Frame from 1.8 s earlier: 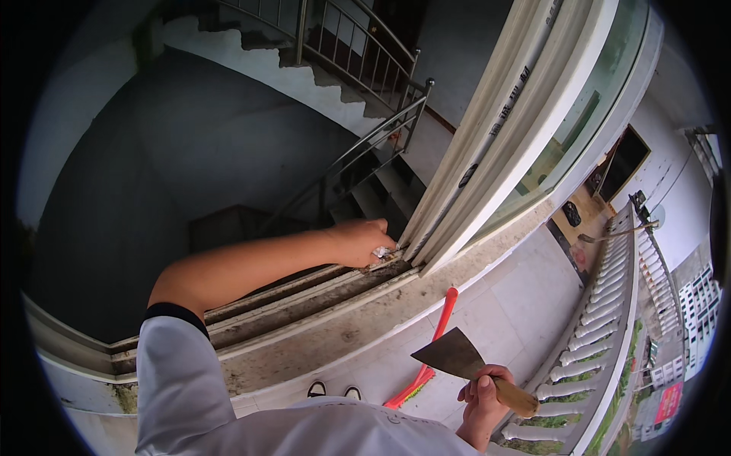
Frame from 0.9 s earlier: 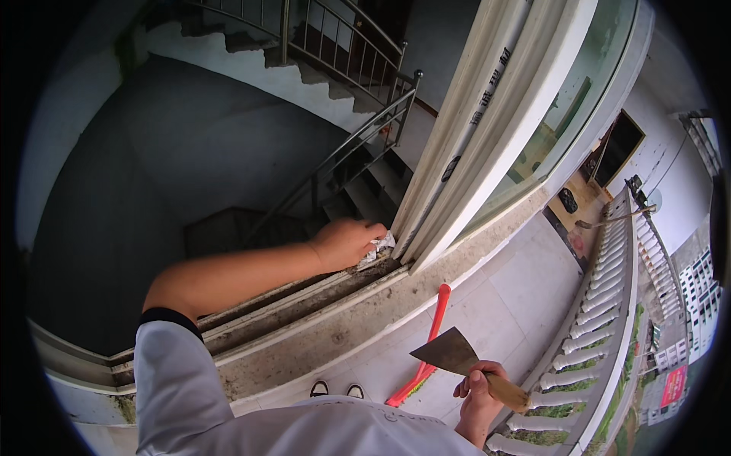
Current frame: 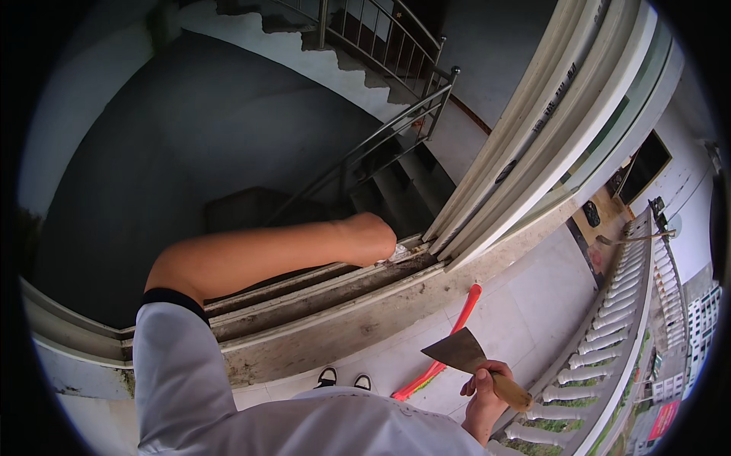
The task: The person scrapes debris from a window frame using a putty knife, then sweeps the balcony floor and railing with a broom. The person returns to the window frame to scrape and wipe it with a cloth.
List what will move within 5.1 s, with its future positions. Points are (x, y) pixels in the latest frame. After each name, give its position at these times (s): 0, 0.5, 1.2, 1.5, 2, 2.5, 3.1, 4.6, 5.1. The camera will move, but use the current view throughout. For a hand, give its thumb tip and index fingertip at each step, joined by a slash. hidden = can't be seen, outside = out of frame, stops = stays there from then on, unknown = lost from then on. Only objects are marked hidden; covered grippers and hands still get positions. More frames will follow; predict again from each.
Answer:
putty knife with wooden handle: (473, 361) (483, 359) (489, 339) (472, 307) (425, 254) (156, 305) (103, 313) (84, 308) (86, 304)
crumpled white cloth: (396, 253) (348, 274) (313, 266) (273, 271) (160, 367) (158, 381) (160, 375) stops
left hand: (367, 253)/(370, 253) (326, 268)/(330, 267) (299, 262)/(306, 262) (255, 269)/(261, 264) (164, 363)/(157, 371) (161, 388)/(149, 378) (161, 383)/(150, 371) stops
right hand: (480, 371)/(482, 368) (509, 376)/(499, 366) (521, 374)/(505, 332) (495, 330)/(477, 296) (392, 239)/(398, 245) (141, 305)/(153, 301) (92, 325)/(99, 320) (73, 312)/(80, 311) (77, 309)/(82, 308)

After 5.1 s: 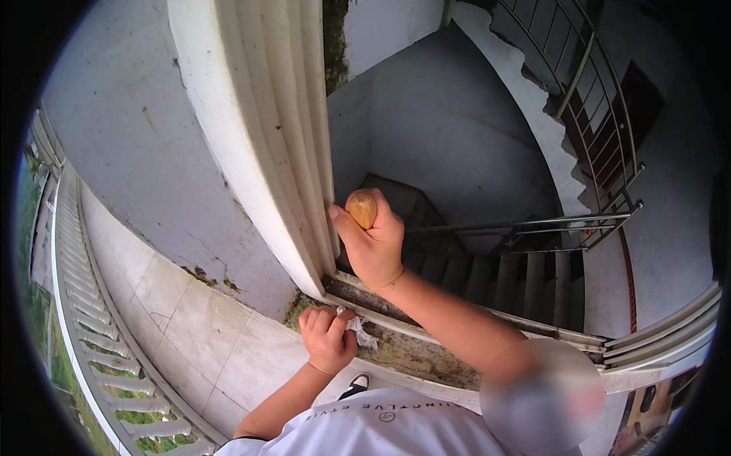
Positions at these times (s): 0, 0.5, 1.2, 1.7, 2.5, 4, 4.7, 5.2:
putty knife with wooden handle: (362, 213) (399, 238) (353, 187) (391, 213) (477, 263) (531, 290) (543, 286) (541, 284)
right hand: (336, 206)/(348, 211) (375, 189)/(388, 195) (337, 185)/(346, 191) (364, 219)/(378, 223) (440, 255)/(460, 263) (507, 291)/(526, 293) (543, 245)/(553, 242) (542, 241)/(550, 239)

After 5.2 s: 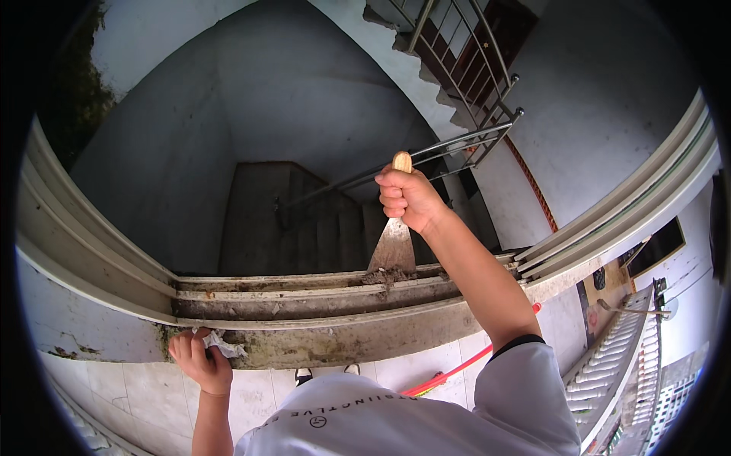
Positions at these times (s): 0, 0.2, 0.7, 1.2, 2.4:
putty knife with wooden handle: (396, 226) (397, 226) (394, 225) (389, 220) (483, 252)
crumpled white cloth: (219, 343) (220, 344) (304, 329) (371, 295) (383, 304)
left hand: (208, 349)/(204, 333) (209, 350)/(204, 334) (294, 337)/(303, 321) (375, 293)/(381, 281) (367, 307)/(388, 296)
right hand: (379, 179)/(390, 173) (379, 176)/(390, 176) (375, 173)/(390, 180) (366, 170)/(381, 177) (461, 233)/(473, 240)

